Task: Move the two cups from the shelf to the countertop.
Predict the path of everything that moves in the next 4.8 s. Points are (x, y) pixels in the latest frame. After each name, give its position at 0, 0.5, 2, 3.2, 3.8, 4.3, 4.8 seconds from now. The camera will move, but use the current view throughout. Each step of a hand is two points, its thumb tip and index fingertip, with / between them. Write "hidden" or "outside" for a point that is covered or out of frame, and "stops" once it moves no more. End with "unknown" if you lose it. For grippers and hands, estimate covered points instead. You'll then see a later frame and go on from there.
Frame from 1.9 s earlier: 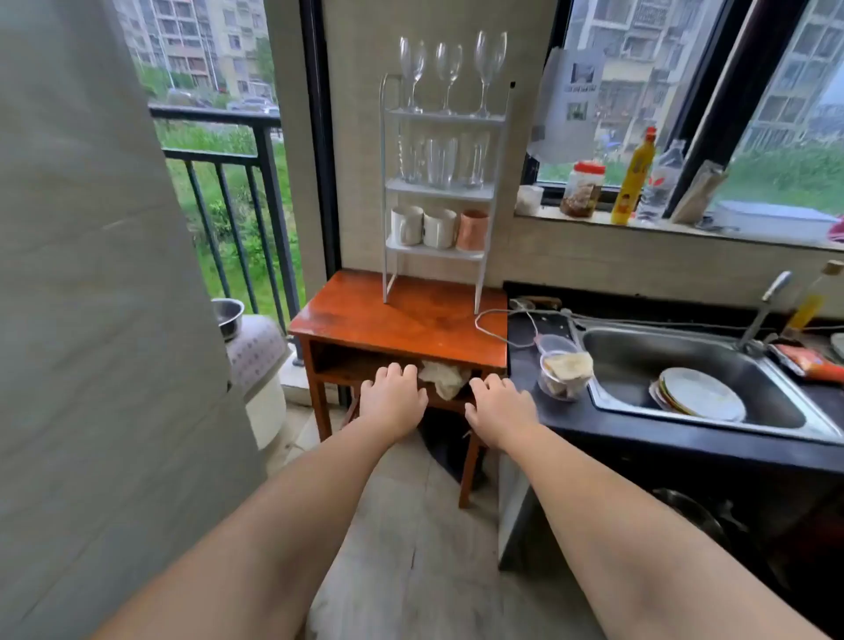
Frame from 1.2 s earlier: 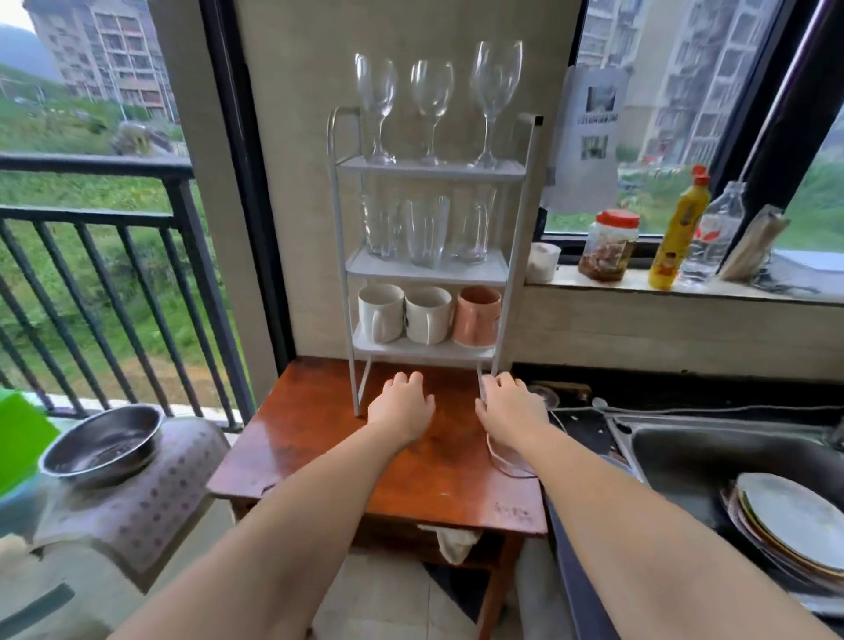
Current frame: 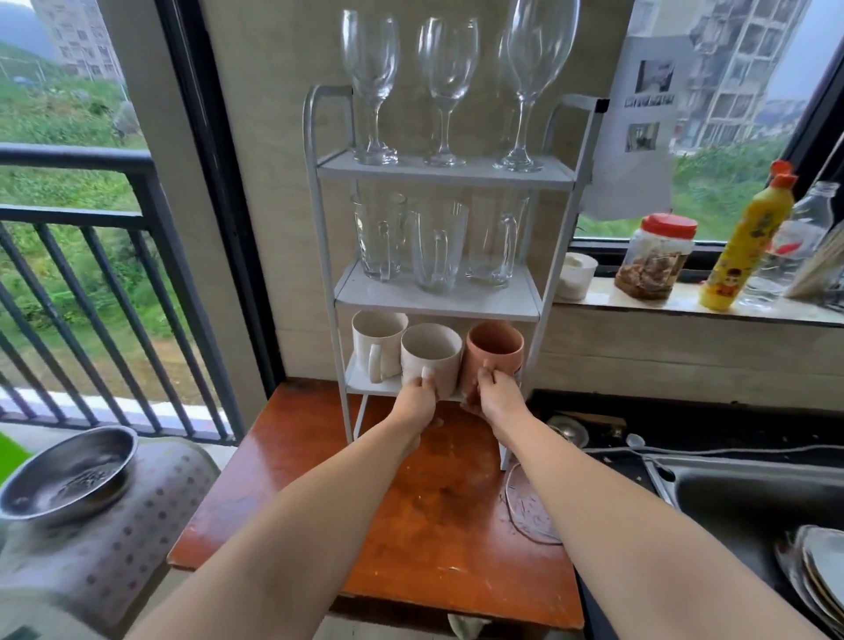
white ceramic mug: (431, 359) (422, 405) hidden hidden hidden hidden hidden
pink ceramic mug: (492, 358) (503, 405) hidden hidden hidden hidden hidden
left hand: (425, 370)/(433, 383) (411, 415)/(420, 427) unknown
right hand: (482, 365)/(471, 374) (507, 403)/(486, 433) unknown

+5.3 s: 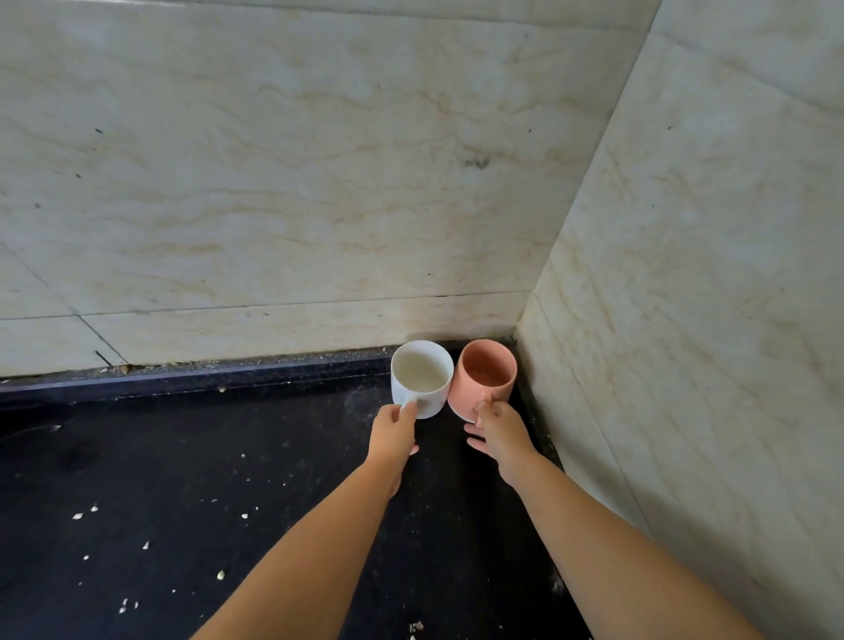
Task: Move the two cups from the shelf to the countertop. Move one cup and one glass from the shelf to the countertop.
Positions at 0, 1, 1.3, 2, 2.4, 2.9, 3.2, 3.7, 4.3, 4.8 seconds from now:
left hand: (409, 403)/(411, 409) (256, 501)/(243, 444) outside unknown
right hand: (480, 397)/(478, 399) (357, 474)/(347, 415) (220, 621)/(194, 557) unknown

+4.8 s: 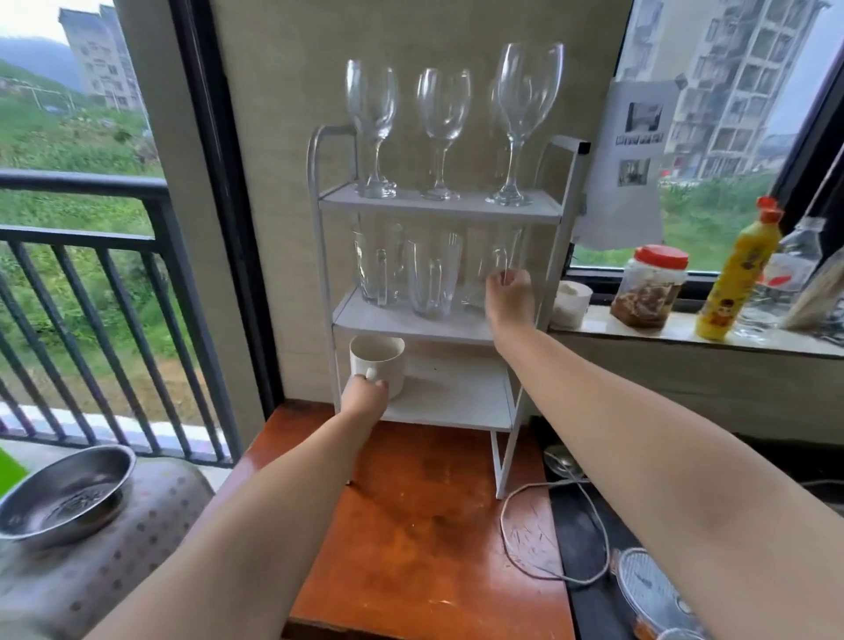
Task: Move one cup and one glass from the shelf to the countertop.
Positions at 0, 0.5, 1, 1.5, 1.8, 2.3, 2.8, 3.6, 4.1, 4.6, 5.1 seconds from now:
white ceramic mug: (377, 364) (382, 374) (379, 408) (403, 633) outside hidden hidden hidden hidden hidden hidden
tall clear glass mug: (491, 267) (494, 275) (496, 304) (576, 638) outside hidden hidden hidden hidden hidden hidden
left hand: (380, 384)/(374, 390) (389, 378)/(400, 389) (375, 402)/(385, 403) (407, 633)/(413, 619) outside unknown
right hand: (496, 274)/(495, 279) (500, 261)/(496, 292) (511, 294)/(504, 334) (612, 616)/outside outside unknown

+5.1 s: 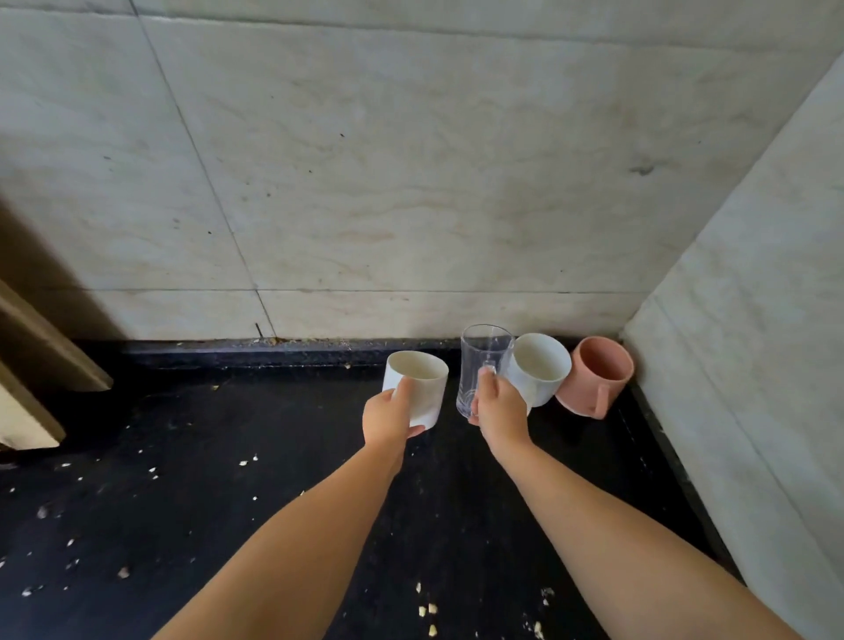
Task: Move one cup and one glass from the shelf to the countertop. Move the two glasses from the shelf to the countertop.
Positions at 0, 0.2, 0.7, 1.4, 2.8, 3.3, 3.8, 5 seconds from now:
white ceramic mug: (415, 388) (429, 374) (437, 369) (438, 379) stops
left hand: (406, 384)/(417, 392) (418, 369)/(429, 387) (420, 377)/(431, 406) (407, 396)/(388, 379) unknown
right hand: (486, 366)/(474, 391) (484, 365)/(471, 383) (483, 380)/(465, 399) (482, 400)/(489, 375) unknown

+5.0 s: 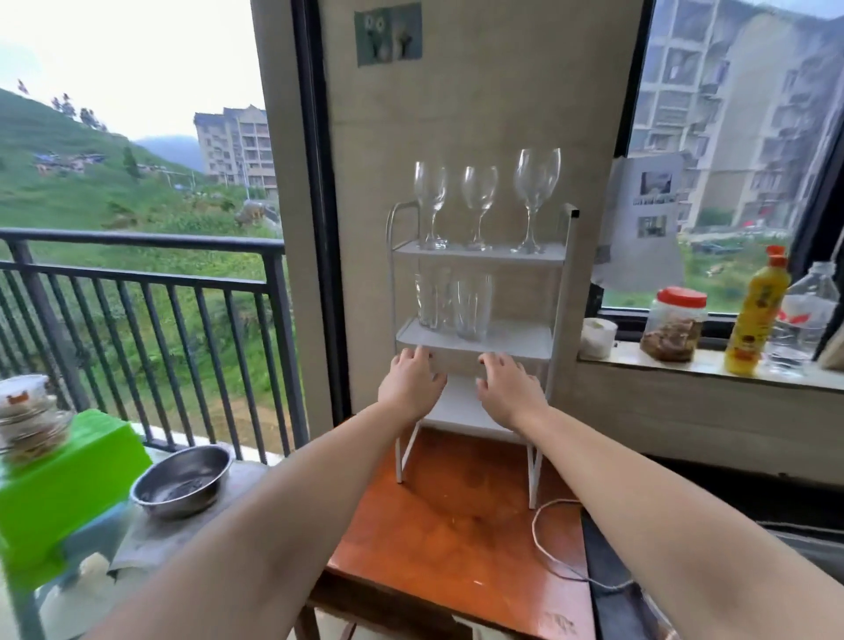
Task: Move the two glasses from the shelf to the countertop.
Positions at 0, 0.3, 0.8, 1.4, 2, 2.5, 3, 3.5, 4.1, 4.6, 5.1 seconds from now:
ribbed glass mug: (472, 306) (472, 306) (474, 298) (482, 307) (548, 511) outside hidden hidden hidden hidden hidden
faceted glass mug: (434, 300) (434, 300) (432, 293) (429, 305) (435, 468) outside hidden hidden hidden hidden hidden
left hand: (439, 370)/(427, 357) (437, 312)/(420, 307) (443, 290)/(449, 302) (431, 306)/(440, 317) (436, 469)/(458, 495) outside unknown
right hand: (480, 377)/(482, 362) (471, 317)/(491, 307) (462, 295)/(454, 313) (482, 297)/(465, 319) (561, 499)/(519, 523) outside unknown

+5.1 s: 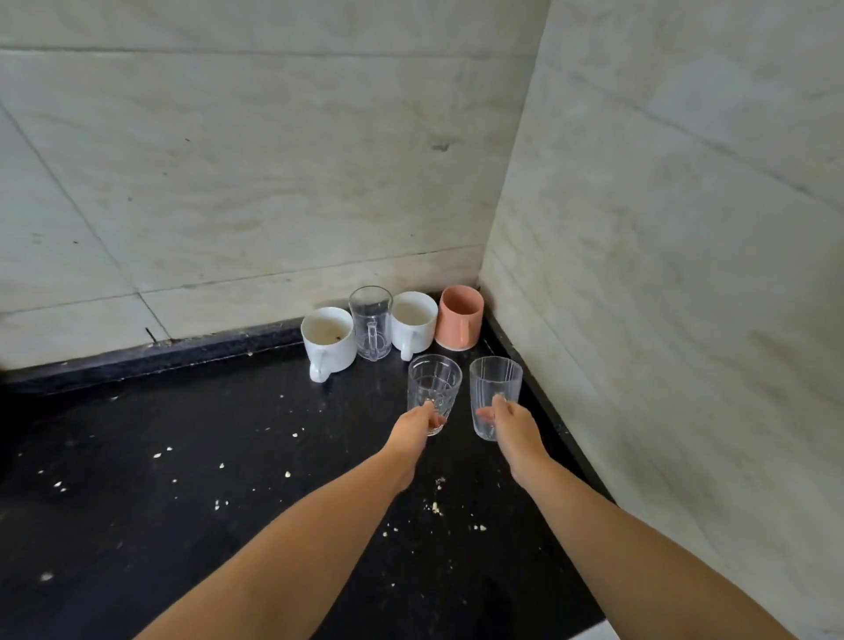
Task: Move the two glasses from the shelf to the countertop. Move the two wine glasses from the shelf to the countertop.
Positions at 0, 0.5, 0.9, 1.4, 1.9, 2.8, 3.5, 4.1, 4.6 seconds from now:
ribbed glass mug: (494, 395) (489, 356) (492, 353) (488, 351) (488, 351) (488, 351) hidden hidden hidden
faceted glass mug: (433, 391) (445, 355) (446, 353) (443, 356) (443, 356) (443, 356) hidden hidden hidden
left hand: (428, 405)/(443, 425) (454, 376)/(470, 381) (446, 378)/(460, 384) (419, 364)/(425, 371) (393, 360)/(395, 355) outside unknown
right hand: (498, 396)/(475, 410) (497, 354)/(478, 371) (497, 364)/(482, 377) (503, 363)/(511, 359) (441, 371)/(446, 337) outside unknown

